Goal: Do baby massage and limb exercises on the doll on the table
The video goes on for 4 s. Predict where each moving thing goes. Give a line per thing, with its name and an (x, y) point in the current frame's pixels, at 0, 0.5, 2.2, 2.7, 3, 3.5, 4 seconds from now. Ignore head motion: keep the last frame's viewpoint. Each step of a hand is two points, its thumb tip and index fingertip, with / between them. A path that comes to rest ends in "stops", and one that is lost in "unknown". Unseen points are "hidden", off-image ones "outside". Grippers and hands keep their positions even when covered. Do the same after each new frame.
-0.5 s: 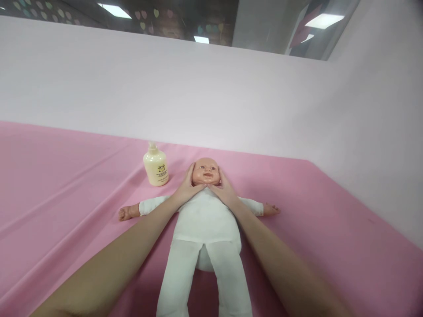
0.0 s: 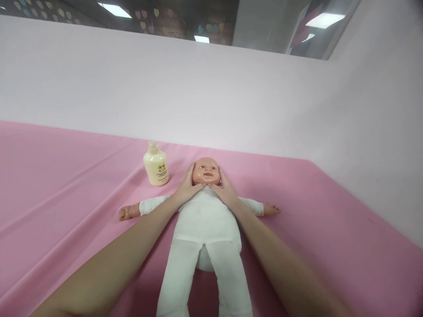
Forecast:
left hand: (206, 182)/(193, 162) (200, 180)/(195, 162) (206, 181)/(194, 162) (203, 178)/(194, 162) (199, 174)/(194, 162) (192, 170)/(194, 162) (192, 169)/(194, 162)

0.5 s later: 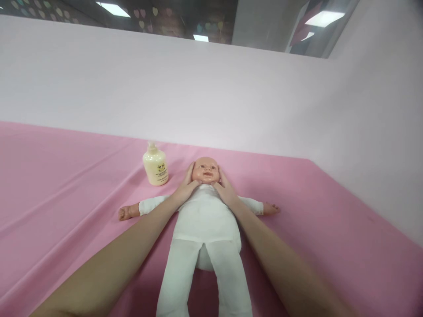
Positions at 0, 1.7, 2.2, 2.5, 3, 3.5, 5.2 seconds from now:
left hand: (200, 180)/(195, 162) (206, 180)/(194, 161) (202, 177)/(194, 161) (199, 174)/(194, 162) (192, 169)/(194, 162) (192, 168)/(194, 162) (196, 181)/(194, 162)

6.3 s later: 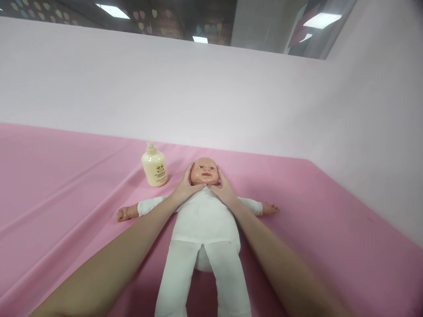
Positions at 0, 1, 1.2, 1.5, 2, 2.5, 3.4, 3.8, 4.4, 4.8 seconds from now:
left hand: (206, 184)/(193, 162) (205, 184)/(193, 162) (202, 184)/(193, 162) (201, 183)/(193, 161) (197, 183)/(193, 162) (196, 184)/(193, 163) (194, 179)/(193, 163) (194, 179)/(194, 163) (199, 184)/(193, 162) (201, 184)/(194, 162)
right hand: (207, 184)/(219, 166) (207, 184)/(218, 166) (207, 184)/(219, 166) (207, 184)/(219, 166) (211, 184)/(220, 166) (214, 184)/(219, 166) (215, 181)/(217, 165) (216, 179)/(218, 165) (212, 184)/(219, 166) (210, 185)/(219, 167)

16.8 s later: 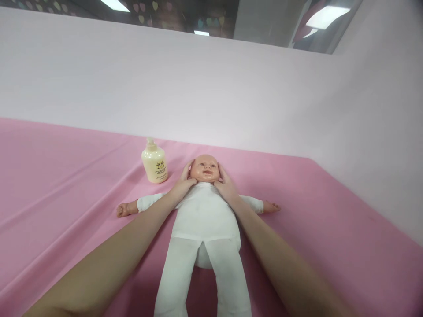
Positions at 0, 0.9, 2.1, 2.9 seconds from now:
right hand: (213, 181)/(219, 162) (212, 179)/(217, 163) (212, 166)/(210, 149) (157, 163)/(167, 145)

